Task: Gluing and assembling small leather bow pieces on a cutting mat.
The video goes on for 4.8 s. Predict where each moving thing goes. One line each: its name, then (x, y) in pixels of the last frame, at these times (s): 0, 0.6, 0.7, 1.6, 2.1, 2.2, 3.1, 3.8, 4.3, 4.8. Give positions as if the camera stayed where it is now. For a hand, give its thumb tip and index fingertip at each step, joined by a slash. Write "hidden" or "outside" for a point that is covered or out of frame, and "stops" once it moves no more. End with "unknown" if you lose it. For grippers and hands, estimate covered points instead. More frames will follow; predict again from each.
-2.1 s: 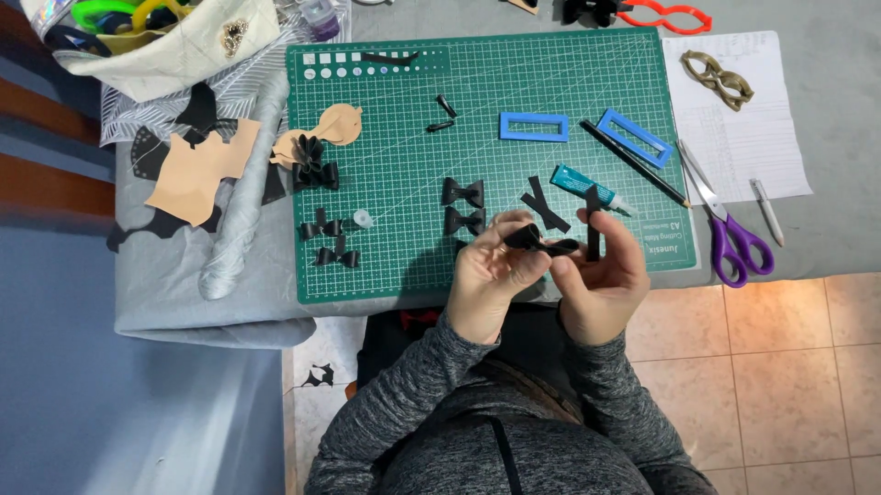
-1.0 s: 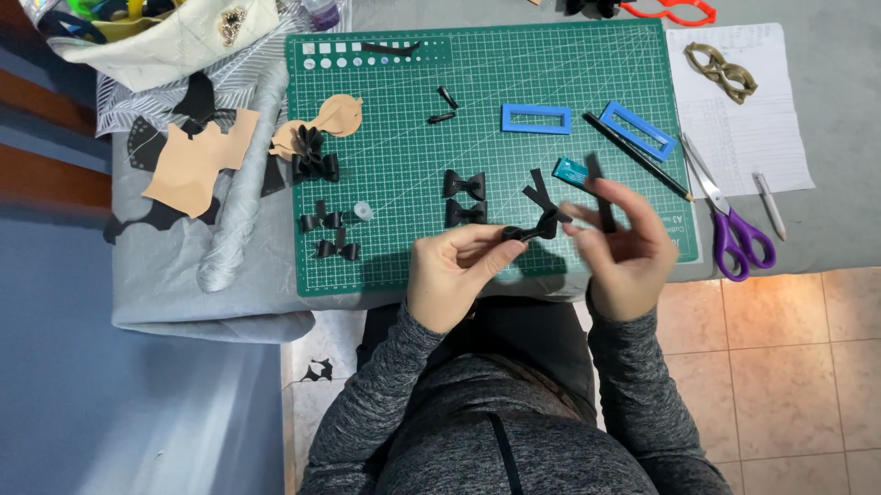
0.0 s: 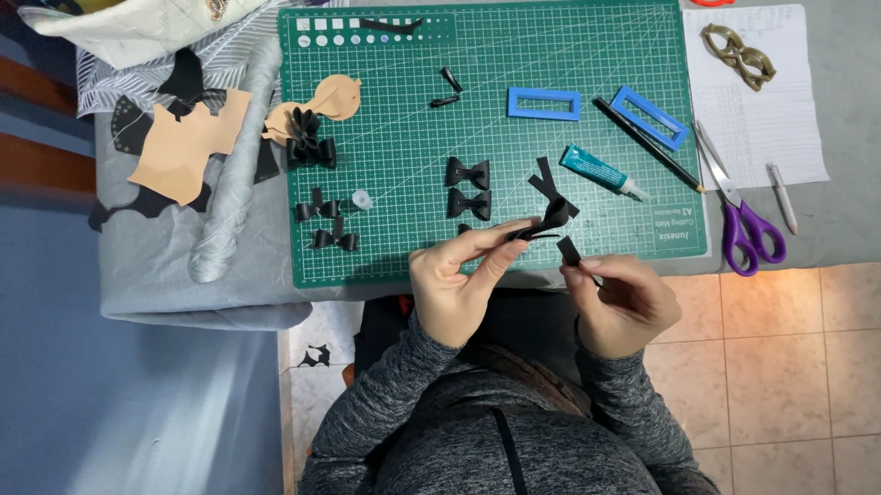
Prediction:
left hand: (522, 243)/(522, 232) (519, 248)/(520, 233) (518, 248)/(519, 233) (523, 252)/(524, 236) (525, 250)/(523, 234) (528, 249)/(526, 234) (539, 244)/(544, 225) (535, 243)/(541, 233) (530, 236)/(540, 214) (528, 235)/(546, 222)
right hand: (566, 267)/(590, 267) (555, 261)/(577, 268) (555, 263)/(577, 270) (552, 259)/(573, 268) (552, 256)/(572, 265) (553, 256)/(572, 262) (556, 232)/(570, 228) (552, 235)/(560, 236) (545, 238)/(561, 227) (556, 230)/(565, 224)

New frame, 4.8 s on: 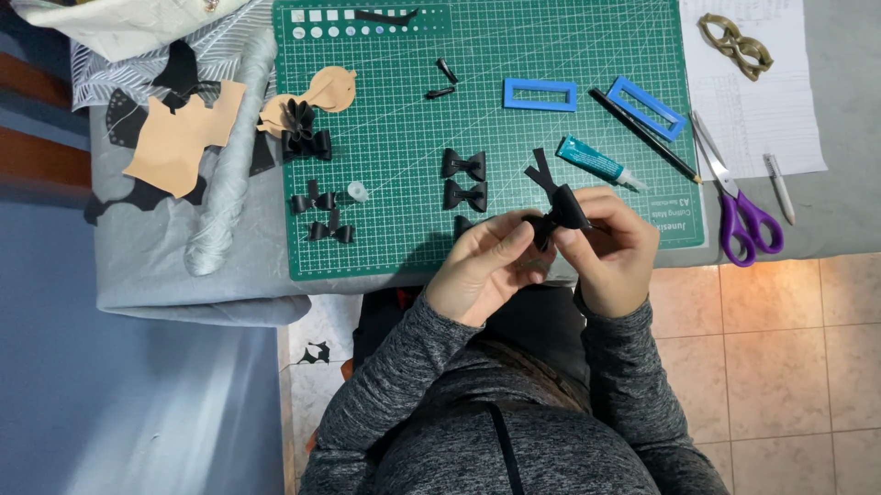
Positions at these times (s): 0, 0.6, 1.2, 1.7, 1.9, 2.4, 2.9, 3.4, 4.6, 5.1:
black leather bow: (556, 219) (558, 235) (561, 232) (545, 199) (545, 196) (550, 199) (551, 216) (545, 213) (539, 201) (534, 211)
left hand: (527, 234)/(545, 220) (529, 241)/(554, 228) (529, 238)/(555, 220) (542, 231)/(532, 199) (540, 222)/(531, 198) (536, 221)/(535, 203) (537, 238)/(538, 218) (534, 233)/(534, 194) (532, 233)/(527, 212) (526, 227)/(527, 213)
right hand: (555, 228)/(564, 222) (558, 242)/(571, 233) (556, 245)/(576, 232) (545, 210)/(560, 205) (551, 207)/(568, 199) (556, 203)/(574, 198) (550, 219)/(552, 199) (546, 220)/(548, 208) (543, 212)/(551, 208) (543, 218)/(553, 217)

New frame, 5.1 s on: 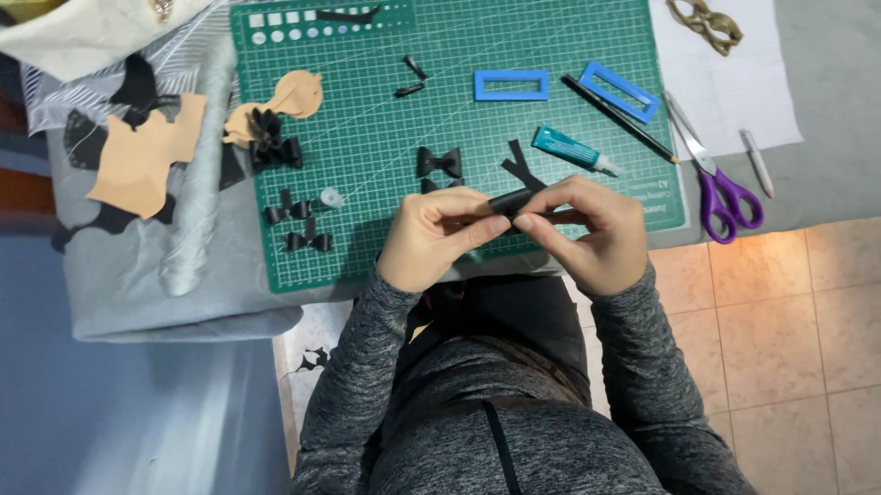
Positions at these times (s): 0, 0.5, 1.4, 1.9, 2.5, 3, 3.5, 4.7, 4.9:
black leather bow: (511, 208) (523, 219) (519, 214) (524, 202) (527, 202) (528, 200) (543, 202) (531, 196) (528, 195)
black leather strip: hidden hidden (556, 211) (558, 198) (573, 201) (581, 200) (591, 199) (606, 195) (597, 192)
purple-handled scissors: (710, 173) (710, 173) (723, 181) (601, 324) (603, 306) (604, 300) (609, 301) (573, 268) (570, 261)
left hand: (504, 224)/(504, 210) (517, 239)/(518, 219) (518, 226)/(532, 205) (527, 222)/(532, 199) (535, 230)/(537, 200) (540, 228)/(542, 201) (529, 230)/(583, 218) (562, 211)/(555, 204) (563, 209)/(554, 202)
right hand: (521, 214)/(530, 212) (526, 224)/(557, 186) (742, 237)/(760, 172) (568, 366)/(625, 343) (568, 346)/(628, 325) (571, 331)/(627, 318) (575, 344)/(618, 326) (539, 330)/(545, 300) (536, 323)/(546, 291)

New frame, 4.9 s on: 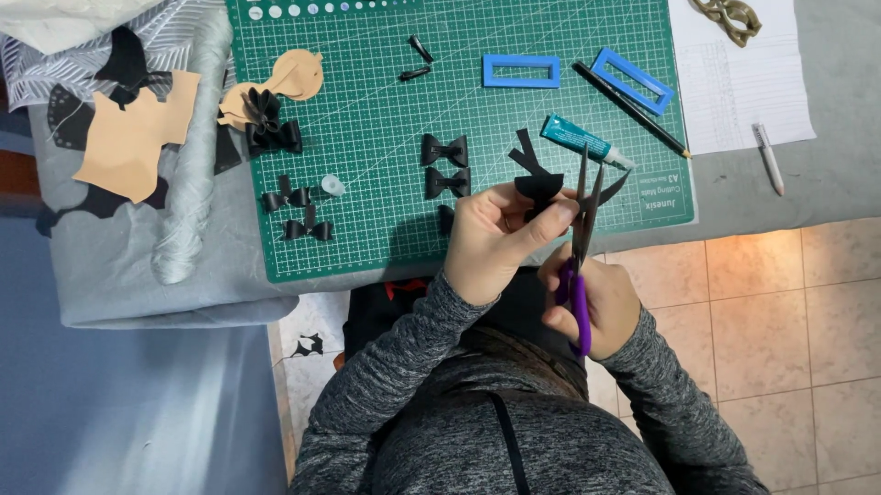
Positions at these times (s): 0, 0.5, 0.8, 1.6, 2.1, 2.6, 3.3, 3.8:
black leather bow: (538, 193) (539, 193) (538, 192) (518, 165) (392, 110) (371, 87) (335, 47) (335, 47)
black leather strip: (610, 191) (612, 193) (610, 190) (569, 159) (556, 173) stops
purple-handled scissors: (578, 261) (575, 256) (574, 253) (562, 240) (731, 170) (713, 158) (741, 162) (741, 162)
black leather strip: (527, 162) (527, 162) (527, 162) (527, 162) (527, 162) (527, 162) (523, 181) (520, 190)
left hand: (575, 210)/(565, 201) (574, 214)/(568, 204) (574, 213)/(566, 201) (551, 177)/(547, 176) (406, 137)/(410, 113) (316, 48)/(302, 16) (396, 198)/(376, 155) (489, 278)/(494, 249)
right hand: (541, 324)/(551, 290) (535, 316)/(549, 288) (535, 314)/(548, 287) (522, 286)/(542, 286) (713, 219)/(765, 157) (740, 187)/(744, 160) (543, 194)/(560, 186) (551, 194)/(560, 182)

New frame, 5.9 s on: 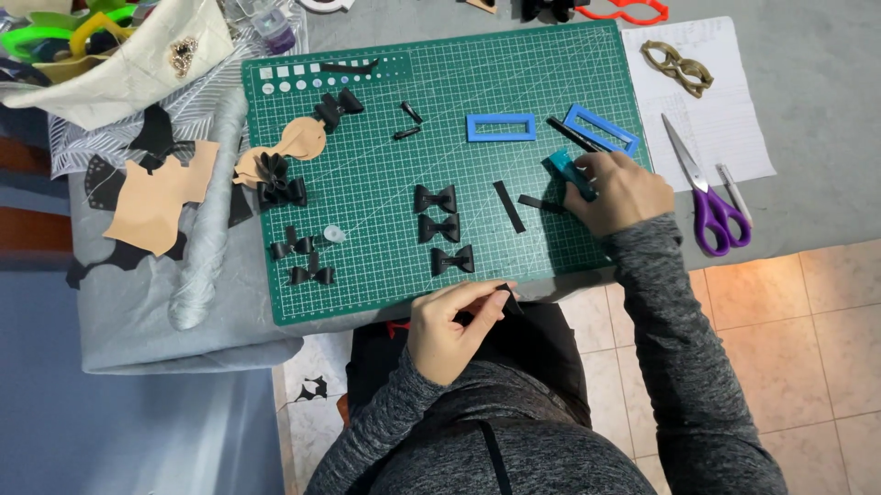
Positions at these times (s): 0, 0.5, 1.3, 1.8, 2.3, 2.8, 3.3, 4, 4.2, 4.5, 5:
teal glue tube: (570, 173) (614, 193) (705, 234) (599, 255) (599, 244) (605, 258) (612, 275) (591, 285) stops
black leather strip: (508, 296) (527, 298) (529, 295) (519, 295) stops

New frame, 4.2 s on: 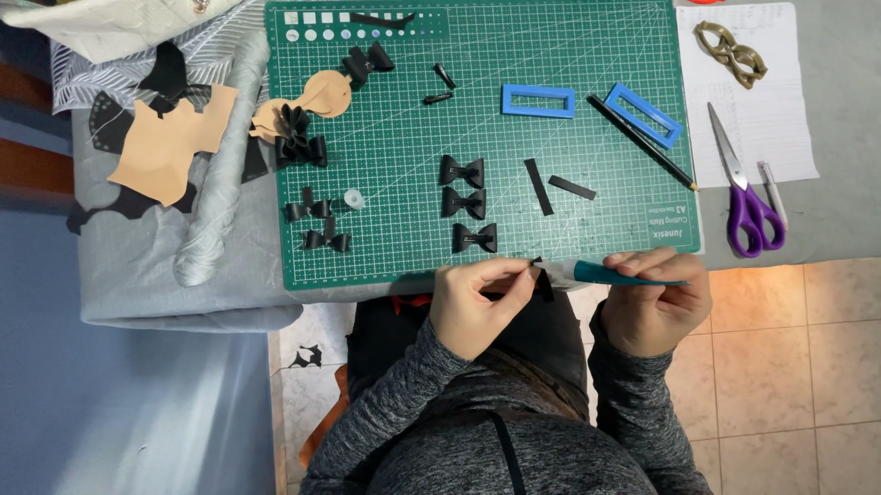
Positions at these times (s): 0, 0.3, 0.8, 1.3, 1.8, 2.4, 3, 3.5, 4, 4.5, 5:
teal glue tube: (614, 275) (614, 275) (619, 273) (627, 268) (616, 277) (683, 224) (641, 195) stops
black leather strip: (542, 281) (544, 280) (545, 278) (546, 279) (545, 280) (538, 279) (542, 271) (566, 249) (600, 241) (580, 246) (576, 249)
black leather bow: (463, 170) (463, 170) (463, 170) (463, 170) (463, 170) (463, 170) (463, 170) (463, 170) (470, 164) (534, 253) (534, 268)
left hand: (528, 270)/(533, 267) (528, 270)/(534, 267) (531, 270)/(536, 266) (534, 268)/(538, 265) (533, 278)/(534, 262) (528, 274)/(523, 257) (537, 266)/(537, 259) (472, 186)/(484, 159) (464, 164)/(461, 154) (555, 271)/(544, 238) (564, 306)/(539, 242)
right hand: (660, 285)/(649, 279) (657, 286)/(648, 279) (663, 283)/(654, 277) (673, 279)/(664, 273) (651, 290)/(655, 278) (709, 210)/(703, 208) (564, 251)/(554, 251) (559, 264)/(574, 259) (588, 257)/(598, 251) (550, 277)/(584, 240) (546, 280)/(580, 248)

